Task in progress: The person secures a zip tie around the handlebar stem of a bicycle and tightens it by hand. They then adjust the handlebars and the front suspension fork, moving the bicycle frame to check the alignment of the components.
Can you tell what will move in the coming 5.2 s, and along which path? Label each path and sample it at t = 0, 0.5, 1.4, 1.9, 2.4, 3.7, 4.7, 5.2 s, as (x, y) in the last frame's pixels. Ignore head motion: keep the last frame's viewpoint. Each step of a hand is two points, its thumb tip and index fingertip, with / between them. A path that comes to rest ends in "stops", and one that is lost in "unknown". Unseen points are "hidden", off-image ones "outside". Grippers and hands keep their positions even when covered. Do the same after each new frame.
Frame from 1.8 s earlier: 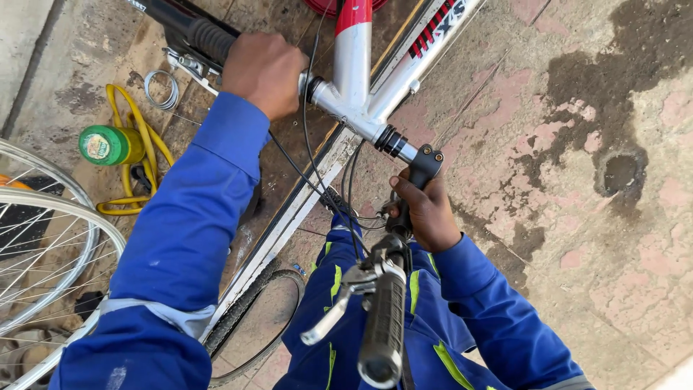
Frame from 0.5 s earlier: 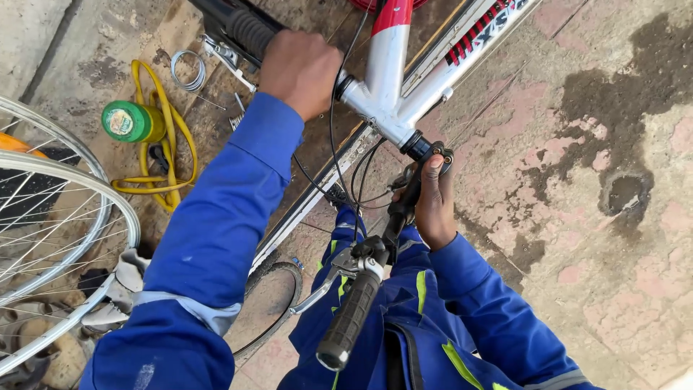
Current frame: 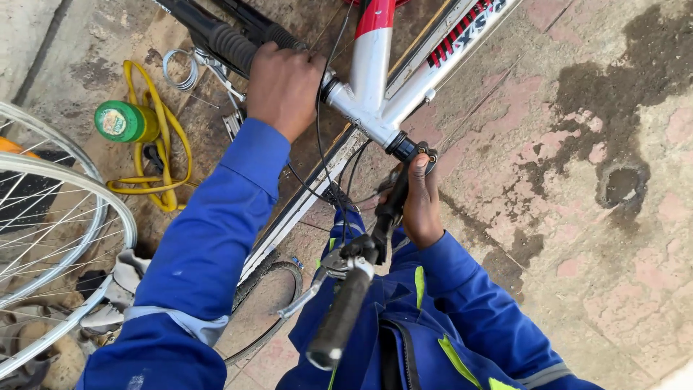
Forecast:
silver and red bicycle frame: (388, 92) (385, 97) (382, 92) (383, 97) (376, 103) (384, 61) (399, 64) (382, 60)
black handlebar with stem: (376, 236) (374, 235) (377, 230) (378, 234) (372, 243) (375, 232) (382, 220) (370, 215)
black suspension fork: (238, 38) (244, 42) (256, 47) stops
stem cap with bolt: (431, 158) (426, 163) (428, 166) (428, 169) (442, 195) (436, 137) hidden hidden
left hand: (302, 87)/(313, 70) (305, 94)/(314, 68) (282, 269)/(284, 250) (404, 254)/(378, 210) (406, 258)/(356, 221) (410, 244)/(366, 202) (379, 250)/(383, 196) (396, 227)/(370, 187)
right hand: (419, 159)/(406, 154) (417, 160)/(400, 162) (420, 166)/(408, 153) (426, 160)/(395, 166) (443, 203)/(440, 182) (443, 148)/(443, 133) unknown

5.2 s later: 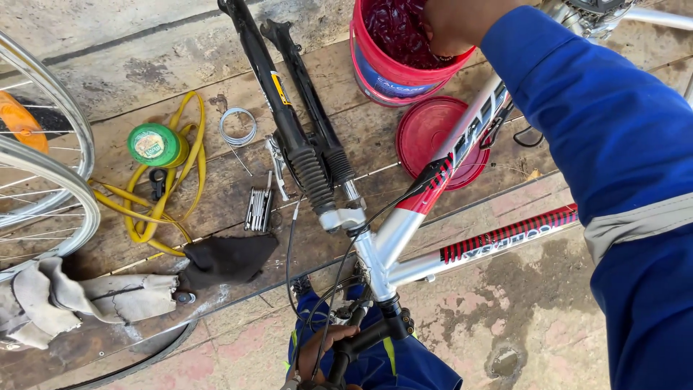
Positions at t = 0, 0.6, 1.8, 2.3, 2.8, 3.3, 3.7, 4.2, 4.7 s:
silver and red bicycle frame: (412, 230) (411, 235) (418, 246) (414, 260) (417, 258) (413, 256) (414, 257) (413, 259) (415, 265)
black handlebar with stem: (344, 352) (344, 356) (352, 368) (356, 374) (357, 371) (351, 372) (353, 372) (353, 374) (356, 378)
stem cap with bolt: hidden (451, 48) (427, 364) (416, 359) (414, 349) (409, 343) (408, 348) (409, 349) (413, 354)
left hand: (364, 379)/(354, 323) (331, 389)/(355, 328) outside/(356, 339) (370, 389)/(368, 340) outside/(364, 337) outside/(366, 343) outside/(364, 342) outside/(365, 340) outside/(370, 341)
right hand: (438, 39)/(443, 38) (466, 49)/(491, 39) (437, 370)/(431, 361) (420, 367)/(420, 358) (414, 354)/(416, 345) (411, 347)/(414, 347) (405, 354)/(410, 351) (410, 352)/(411, 346) (423, 359)/(405, 357)

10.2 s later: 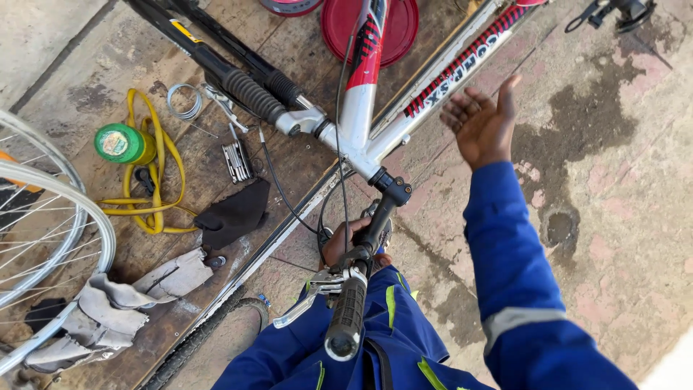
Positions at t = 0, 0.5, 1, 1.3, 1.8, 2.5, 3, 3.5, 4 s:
silver and red bicycle frame: (374, 119) (377, 107) (382, 87) (385, 76) (383, 59) (386, 88) (397, 88) (399, 89) (404, 90)
black handlebar with stem: (366, 245) (362, 260) (364, 269) (367, 268) (371, 260) (377, 251) (378, 237) (374, 231) (370, 219)
black suspension fork: (240, 65) (237, 72) (239, 69) (229, 54) (222, 34) (251, 66) (253, 74) (253, 71) (248, 75)
left hand: (383, 254)/(371, 220) (381, 256)/(366, 223) (393, 274)/(367, 229) (395, 270)/(372, 240) (384, 260)/(375, 235) (383, 249)/(379, 235) (380, 255)/(370, 228) (358, 242)/(394, 230) (378, 223)/(393, 217)
right hand: (519, 83)/(470, 97) (498, 20)/(476, 36) outside/(492, 2) outside outside outside/(491, 9) (487, 26)/(471, 29) (476, 43)/(464, 45) (464, 63)/(455, 66)

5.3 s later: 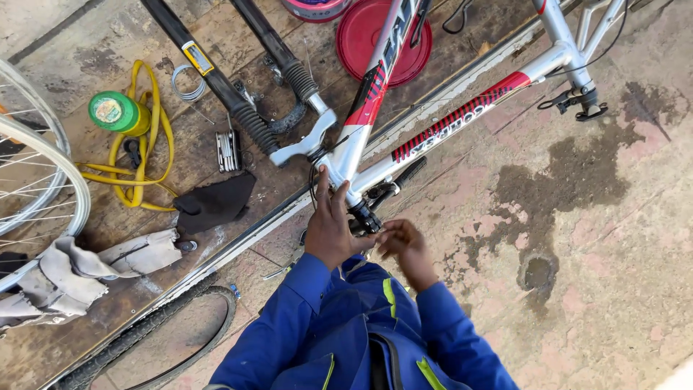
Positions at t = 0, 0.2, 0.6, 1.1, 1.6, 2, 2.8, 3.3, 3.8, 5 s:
black suspension fork: (251, 74) (251, 74) (251, 74) (253, 71) (255, 70) (255, 71) (256, 70) (255, 69) (254, 69) (242, 48)
left hand: (377, 233)/(346, 180) (374, 233)/(345, 182) (342, 167)/(305, 134) (350, 149)/(310, 117) (357, 157)/(311, 115) (356, 155)/(314, 116) (359, 154)/(314, 118) (359, 154)/(314, 118) (356, 150)/(313, 111) (349, 36)/(338, 40)
right hand: (388, 233)/(388, 223) (372, 242)/(374, 232) (364, 232)/(374, 225) (363, 228)/(377, 221) (373, 234)/(385, 219) (375, 235)/(379, 233) (382, 231)/(375, 238) (382, 230)/(377, 240) (381, 227)/(374, 237) (437, 44)/(448, 46)

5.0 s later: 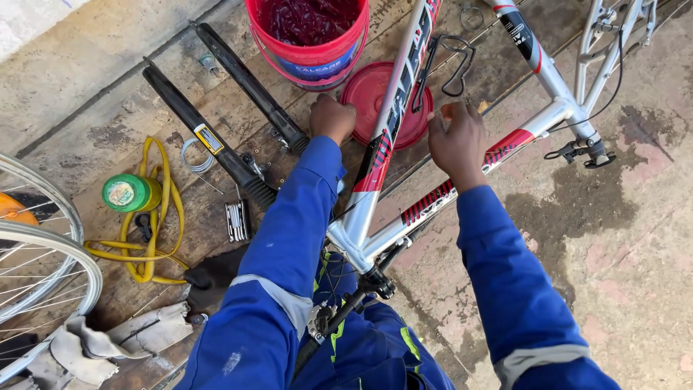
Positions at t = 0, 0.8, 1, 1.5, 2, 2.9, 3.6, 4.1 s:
round red bucket lid: (386, 105) (355, 105) (373, 80) (307, 2) outside (280, 14) (89, 237) (98, 276)
red grease bucket with blue label: (309, 36) (309, 36) (309, 36) (309, 36) (297, 39) (249, 52) (95, 266) (115, 278)
left hand: (347, 105)/(336, 106) (320, 89)/(328, 81) (341, 104)/(350, 93) (310, 77)/(315, 52) (277, 23)/(268, 23) unknown
right hand: (432, 116)/(443, 116) (411, 129)/(420, 120) (408, 131)/(416, 127) (380, 11)/(387, 22) (356, 8)/(359, 7) outside (166, 237)/(171, 199) (177, 298)/(178, 238)

